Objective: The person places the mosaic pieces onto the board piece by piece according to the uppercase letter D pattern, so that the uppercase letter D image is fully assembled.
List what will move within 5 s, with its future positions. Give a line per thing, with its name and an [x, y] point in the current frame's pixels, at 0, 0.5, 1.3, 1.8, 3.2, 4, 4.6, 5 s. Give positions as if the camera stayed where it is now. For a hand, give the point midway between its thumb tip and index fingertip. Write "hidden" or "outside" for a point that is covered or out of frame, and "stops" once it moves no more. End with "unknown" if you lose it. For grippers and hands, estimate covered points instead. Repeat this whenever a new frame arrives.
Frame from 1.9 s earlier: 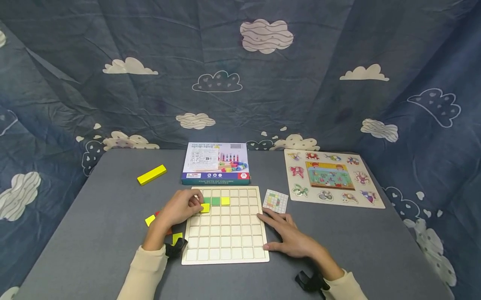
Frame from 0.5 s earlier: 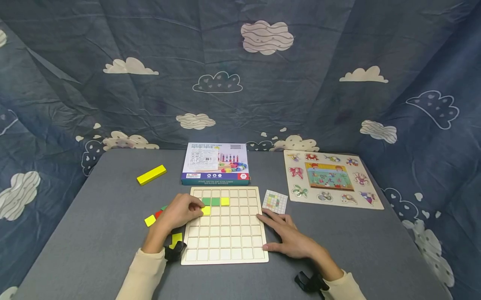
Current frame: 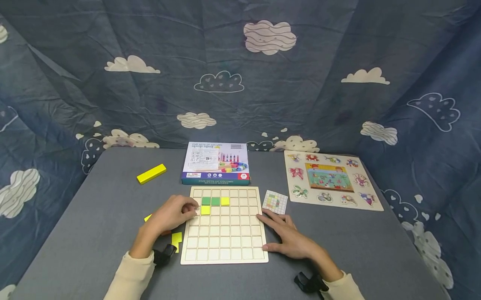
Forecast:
yellow square tile: [177, 238] [177, 238] [177, 238] [177, 237] [178, 225] [194, 215] [204, 217] [206, 220]
left hand: [205, 209] [194, 224] [185, 235] [185, 237] [188, 222] [205, 213] [214, 214] [214, 219]

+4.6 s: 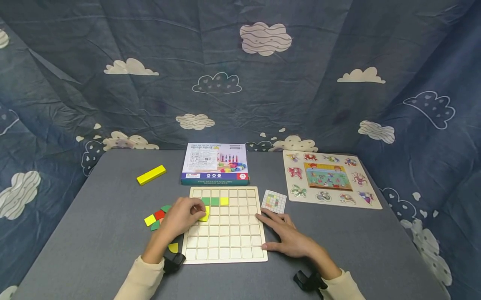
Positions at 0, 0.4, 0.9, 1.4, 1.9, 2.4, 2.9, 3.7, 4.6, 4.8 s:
left hand: [213, 213] [213, 218] [211, 221] [208, 221] [195, 216] [174, 213] [161, 216] [160, 219] stops

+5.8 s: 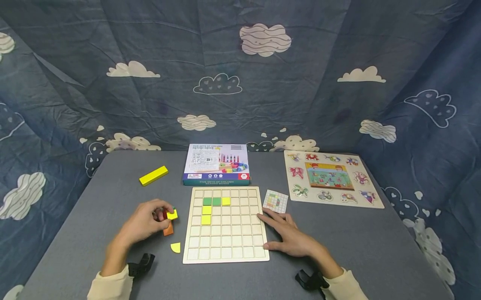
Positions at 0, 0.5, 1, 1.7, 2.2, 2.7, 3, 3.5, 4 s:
yellow square tile: [172, 214] [192, 221] [205, 231] stops
left hand: [179, 216] [199, 224] [210, 231] [212, 231] [212, 231] [212, 232] [203, 229] [183, 220] [177, 221]

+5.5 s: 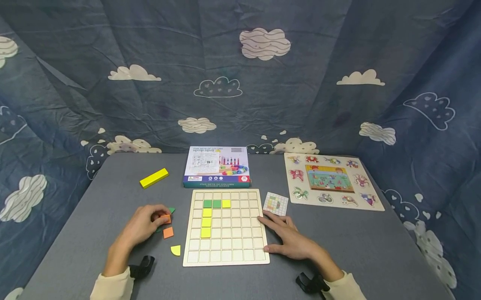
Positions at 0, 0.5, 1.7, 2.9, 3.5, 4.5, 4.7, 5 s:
orange square tile: [165, 219] [173, 217] [205, 239] [206, 244] stops
left hand: [178, 217] [186, 214] [214, 237] [212, 244] [212, 243] [209, 243] [208, 242] [202, 238]

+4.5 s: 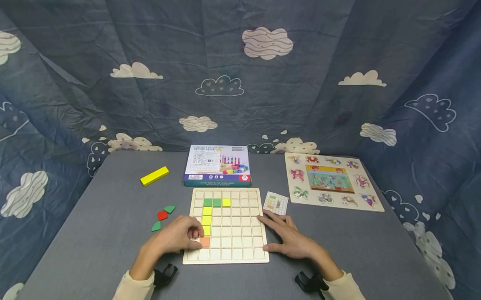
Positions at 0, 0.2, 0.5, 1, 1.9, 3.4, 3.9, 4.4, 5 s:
orange square tile: [168, 230] [168, 230] [168, 230] [168, 230] [168, 229] [195, 226] [206, 225] [215, 234] [216, 243]
left hand: [209, 241] [208, 241] [202, 236] [184, 232] [176, 230] [202, 228] [213, 227] [221, 235] [222, 243]

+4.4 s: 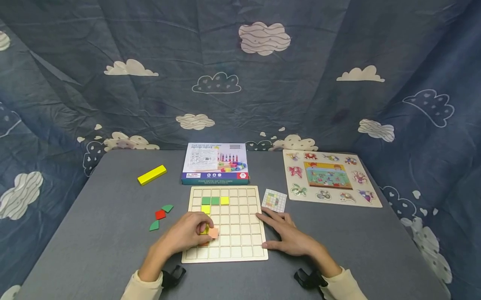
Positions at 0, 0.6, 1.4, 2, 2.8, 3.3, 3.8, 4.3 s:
left hand: [220, 234] [220, 241] [218, 240] [218, 240] [197, 234] [187, 240] [186, 245] [186, 246]

